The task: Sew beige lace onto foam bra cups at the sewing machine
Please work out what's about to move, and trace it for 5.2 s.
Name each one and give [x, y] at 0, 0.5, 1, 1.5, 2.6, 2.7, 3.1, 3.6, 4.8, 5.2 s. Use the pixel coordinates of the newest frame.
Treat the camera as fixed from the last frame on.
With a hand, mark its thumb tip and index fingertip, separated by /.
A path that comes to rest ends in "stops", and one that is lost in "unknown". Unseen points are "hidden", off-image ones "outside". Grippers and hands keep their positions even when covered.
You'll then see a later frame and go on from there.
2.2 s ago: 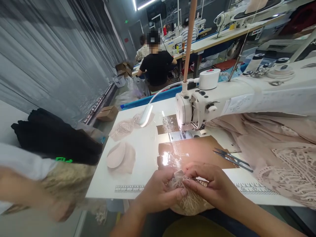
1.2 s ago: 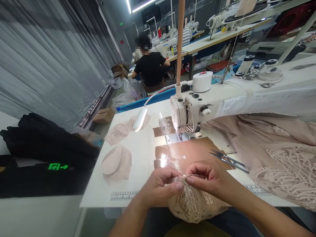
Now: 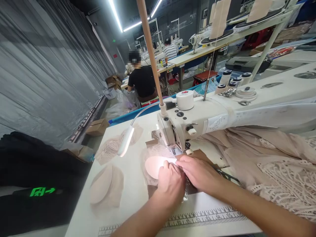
foam bra cup with beige lace: [160, 167] [160, 161] [160, 158] [156, 157] [176, 194] [176, 192] [175, 192] [176, 192] [161, 171] [160, 174]
left hand: [184, 175]/[182, 179] [175, 164]/[179, 161] [172, 159]/[177, 155] [169, 155]/[172, 151] [176, 170]/[179, 167] [170, 163]/[172, 163] [174, 161]/[168, 161] [173, 167]/[177, 164] [176, 176]/[175, 180] [171, 174]/[172, 179]
right hand: [185, 166]/[181, 171] [186, 164]/[177, 162] [188, 162]/[176, 159] [191, 165]/[177, 161] [184, 165]/[180, 166] stops

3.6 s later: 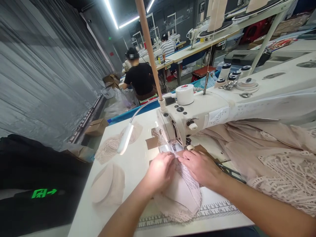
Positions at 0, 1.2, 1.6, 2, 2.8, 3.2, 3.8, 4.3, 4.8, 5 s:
foam bra cup with beige lace: [178, 188] [162, 168] [162, 171] [161, 170] [161, 170] [162, 169] [158, 155] [154, 152] [153, 151] [157, 154]
left hand: [174, 164]/[178, 161] [177, 172]/[176, 177] [172, 171]/[174, 176] [177, 178]/[183, 173] [176, 177]/[182, 165] [175, 174]/[181, 163] [166, 161]/[174, 151] [168, 158]/[177, 153] [166, 154]/[174, 149] [163, 154]/[167, 150]

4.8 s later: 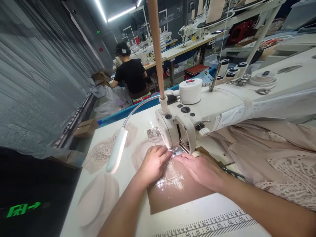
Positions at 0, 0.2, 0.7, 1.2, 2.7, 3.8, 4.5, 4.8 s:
foam bra cup with beige lace: [151, 157] [155, 160] [166, 181] [165, 180] [162, 168] [157, 160] stops
left hand: [165, 159]/[173, 153] [162, 159]/[166, 154] [174, 166]/[176, 161] [176, 172]/[178, 159] [176, 169]/[178, 158] [172, 163]/[175, 154] [173, 170]/[178, 162] [174, 170]/[178, 160]

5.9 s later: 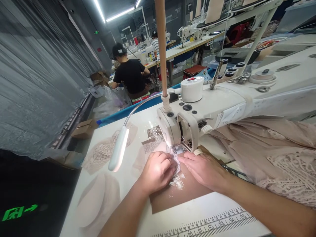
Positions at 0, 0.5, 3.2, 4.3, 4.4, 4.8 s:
foam bra cup with beige lace: [157, 161] [156, 160] [139, 156] stops
foam bra cup with beige lace: [98, 200] [98, 200] outside [188, 201] [186, 198] [180, 186]
left hand: [175, 168]/[177, 164] [176, 169]/[179, 162] [115, 222]/[114, 217] [178, 174]/[171, 170] [171, 171]/[165, 170] [166, 157]/[168, 161]
right hand: [188, 162]/[178, 160] [188, 164]/[177, 161] [187, 163]/[177, 163] [186, 172]/[188, 182] [186, 172]/[192, 181] [185, 168]/[185, 169]

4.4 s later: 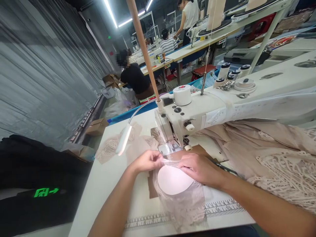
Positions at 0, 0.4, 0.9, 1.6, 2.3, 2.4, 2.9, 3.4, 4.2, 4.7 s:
foam bra cup with beige lace: [178, 186] [174, 177] [175, 178] [174, 174] [166, 170] [166, 170] [164, 168] [161, 165] [161, 164] [161, 162]
left hand: [167, 164]/[162, 164] [165, 153]/[166, 156] [175, 167]/[177, 157] [175, 167]/[176, 151] [174, 168]/[176, 161] [174, 167]/[176, 160] [170, 164]/[174, 157] [169, 164]/[178, 157] [169, 160]/[176, 154] [166, 162]/[175, 156]
right hand: [181, 166]/[185, 175] [180, 163]/[181, 165] [182, 162]/[176, 156] [181, 160]/[179, 158] [186, 155]/[179, 157] [185, 156]/[178, 159] [184, 158]/[178, 161] [186, 154]/[178, 155] [187, 158]/[177, 155] [186, 159]/[178, 161]

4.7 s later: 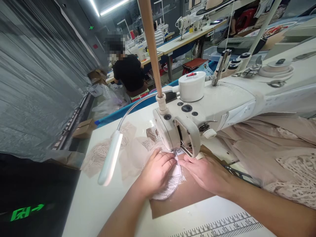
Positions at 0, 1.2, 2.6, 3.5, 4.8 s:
foam bra cup with beige lace: [163, 172] [161, 166] [160, 164] [160, 163] [159, 161]
left hand: [168, 169]/[178, 162] [167, 163]/[177, 155] [174, 180]/[179, 165] [175, 178]/[179, 164] [177, 185]/[181, 172]

